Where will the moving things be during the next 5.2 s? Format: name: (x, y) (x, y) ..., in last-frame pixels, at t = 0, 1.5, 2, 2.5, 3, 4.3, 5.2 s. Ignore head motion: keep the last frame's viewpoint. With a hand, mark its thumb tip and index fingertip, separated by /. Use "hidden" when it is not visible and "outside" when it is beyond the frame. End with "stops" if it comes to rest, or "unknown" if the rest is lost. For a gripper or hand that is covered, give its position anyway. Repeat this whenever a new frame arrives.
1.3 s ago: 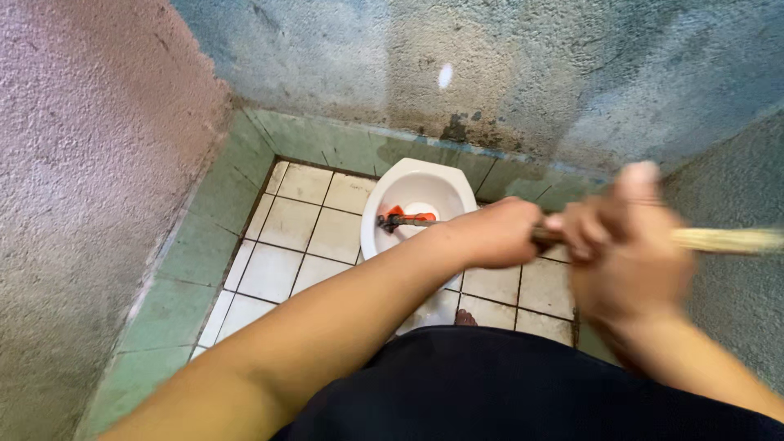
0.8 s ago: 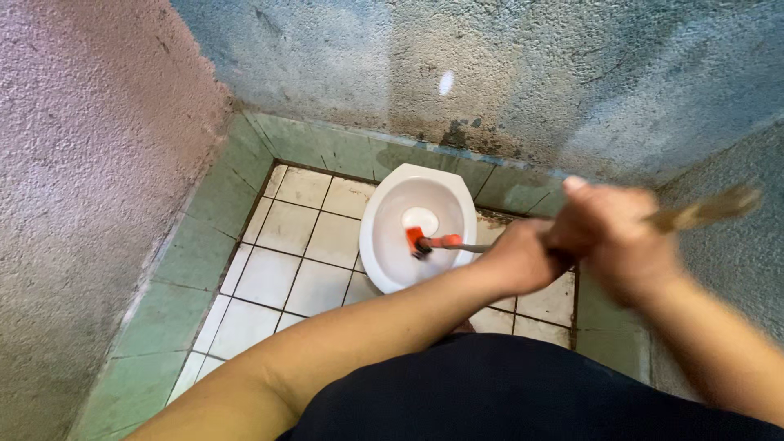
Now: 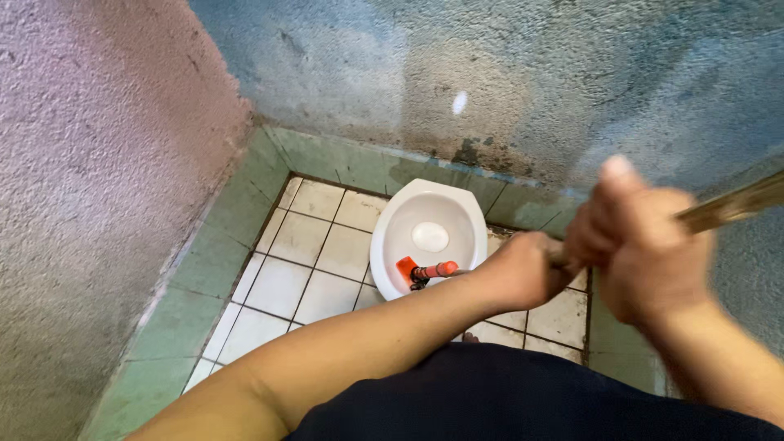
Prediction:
orange toilet brush with long wooden handle: (551, 254) (512, 281) (516, 274) (569, 259) (557, 265) (577, 260) (536, 268)
left hand: (577, 272)/(568, 272) (544, 284)/(549, 265) (544, 273)/(548, 248) (598, 260)/(594, 249) (581, 286)/(566, 273) (593, 278)/(580, 281) (562, 274)/(550, 279)
right hand: (619, 165)/(640, 233) (538, 217)/(551, 267) (543, 214)/(557, 261) (619, 144)/(641, 219) (602, 180)/(637, 244) (653, 178)/(655, 254) (582, 199)/(582, 262)

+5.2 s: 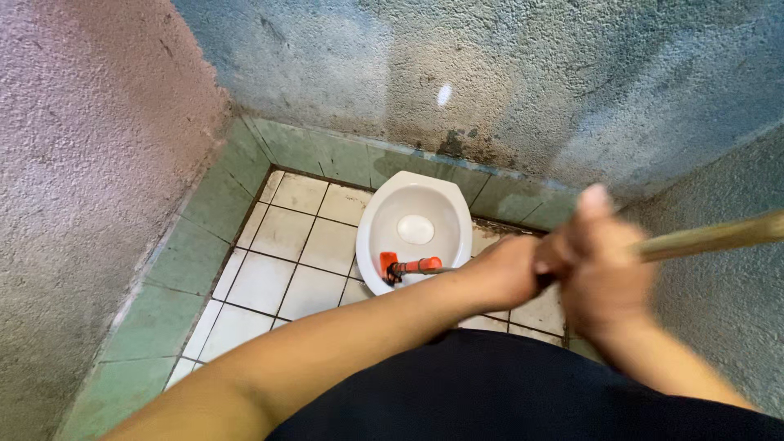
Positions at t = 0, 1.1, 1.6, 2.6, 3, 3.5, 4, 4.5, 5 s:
orange toilet brush with long wooden handle: (539, 262) (491, 252) (493, 252) (595, 223) (542, 233) (548, 234) (551, 238) (545, 243) (542, 248)
left hand: (563, 268)/(550, 273) (524, 257)/(524, 253) (532, 260)/(529, 259) (647, 231)/(650, 218) (546, 245)/(547, 242) (549, 244)/(554, 240) (552, 249)/(557, 239) (555, 249)/(548, 241) (546, 255)/(544, 246)
right hand: (590, 193)/(588, 257) (486, 205)/(499, 249) (493, 204)/(508, 252) outside/(723, 267) (640, 193)/(611, 250) (635, 200)/(608, 254) (637, 207)/(615, 262) (628, 217)/(605, 269) (632, 217)/(612, 274)

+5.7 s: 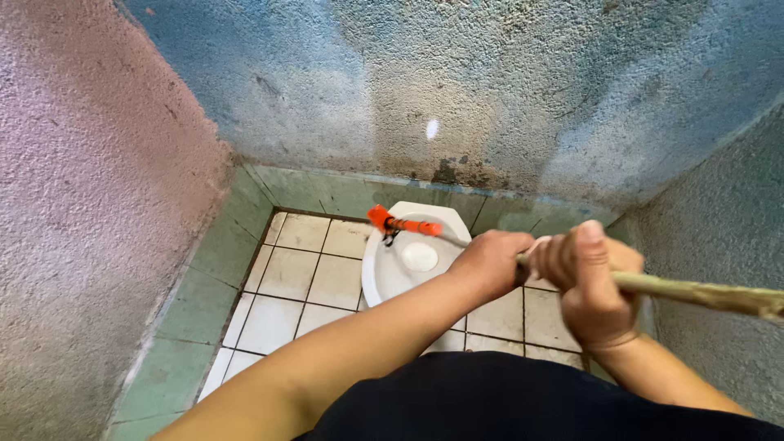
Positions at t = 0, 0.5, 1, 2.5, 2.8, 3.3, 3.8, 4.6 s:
orange toilet brush with long wooden handle: (522, 261) (517, 265) (562, 255) (561, 260) (571, 266) (535, 254) (554, 265) (546, 256)
left hand: (534, 264)/(529, 257) (527, 270)/(524, 261) (571, 262)/(564, 256) (570, 270)/(569, 261) (575, 279)/(573, 267) (533, 262)/(520, 256) (563, 273)/(545, 272) (562, 267)/(532, 257)
right hand: (586, 227)/(579, 279) (587, 221)/(580, 276) (648, 225)/(630, 281) (643, 234)/(625, 285) (687, 243)/(659, 299) (643, 202)/(646, 263) (744, 153)/(737, 240) (717, 174)/(714, 254)

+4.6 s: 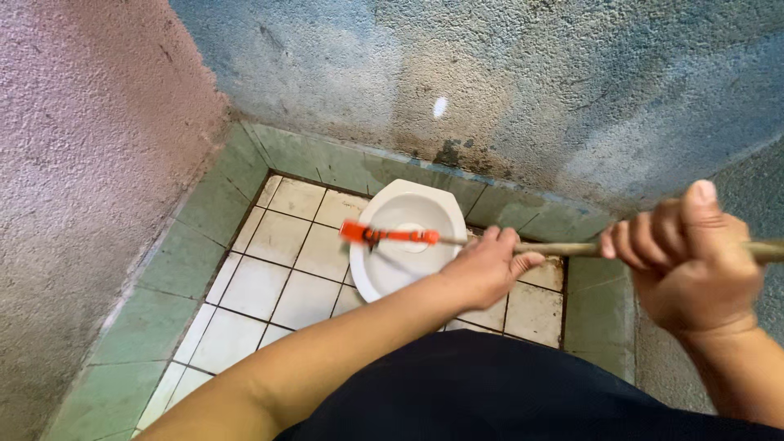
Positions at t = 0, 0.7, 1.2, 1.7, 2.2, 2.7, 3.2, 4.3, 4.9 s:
orange toilet brush with long wooden handle: (527, 247) (540, 248) (559, 241) (563, 236) (580, 229) (565, 240) (553, 260) (621, 292) (470, 285)
left hand: (541, 260)/(514, 248) (540, 258)/(517, 244) (555, 256)/(534, 240) (562, 252)/(540, 236) (576, 242)/(557, 228) (559, 251)/(536, 237) (564, 270)/(529, 257) (623, 308)/(595, 289) (495, 305)/(496, 293)
right hand: (707, 179)/(691, 260) (708, 190)/(688, 263) (745, 204)/(709, 272) (753, 200)/(713, 267) (771, 197)/(725, 263) (750, 193)/(717, 262) (745, 173)/(739, 251) outside (483, 292)/(491, 313)

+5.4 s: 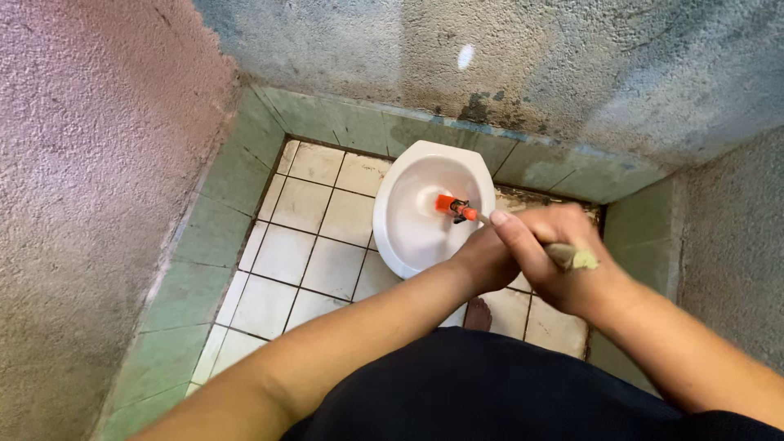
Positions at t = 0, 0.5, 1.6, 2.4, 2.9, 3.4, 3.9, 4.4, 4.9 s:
orange toilet brush with long wooden handle: (496, 228) (510, 215) (481, 207) (506, 198) (503, 192) (503, 191) (496, 195) (495, 200) (492, 213)
left hand: (534, 244)/(545, 245) (544, 231)/(552, 232) (513, 218)/(517, 204) (530, 208)/(523, 213) (523, 195)/(519, 198) (517, 202)/(521, 202) (511, 202)/(515, 199) (509, 210)/(506, 203) (521, 208)/(519, 203)
right hand: (505, 230)/(519, 257) (533, 197)/(545, 225) (495, 165)/(500, 197) (560, 143)/(549, 193) (550, 127)/(526, 181) (540, 136)/(522, 184) (510, 146)/(508, 192) (498, 162)/(503, 200) (500, 190)/(509, 212)

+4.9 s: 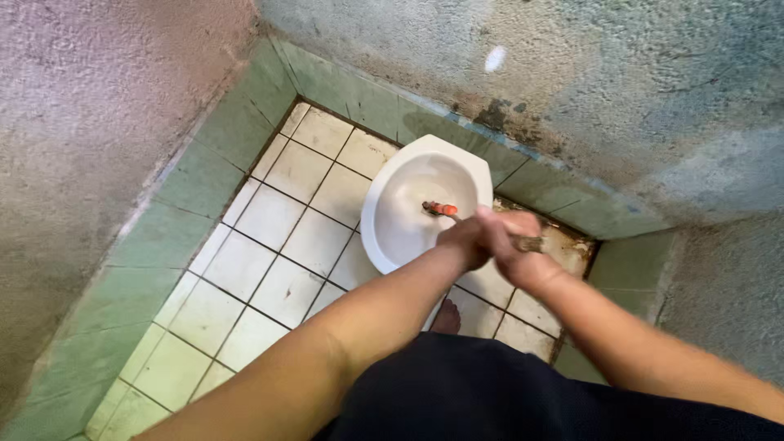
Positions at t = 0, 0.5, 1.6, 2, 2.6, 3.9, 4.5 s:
orange toilet brush with long wooden handle: (475, 225) (485, 233) (450, 206) (444, 201) (417, 206) (434, 196) (464, 188)
left hand: (505, 227)/(505, 223) (513, 239)/(518, 232) (463, 230)/(477, 226) (472, 220)/(487, 223) (459, 231)/(468, 229) (461, 223)/(470, 217) (486, 217)/(490, 208)
right hand: (487, 205)/(491, 229) (480, 227)/(497, 251) (444, 185)/(451, 229) (433, 182)/(435, 215) (385, 195)/(401, 219) (424, 161)/(428, 186) (482, 160)/(470, 206)

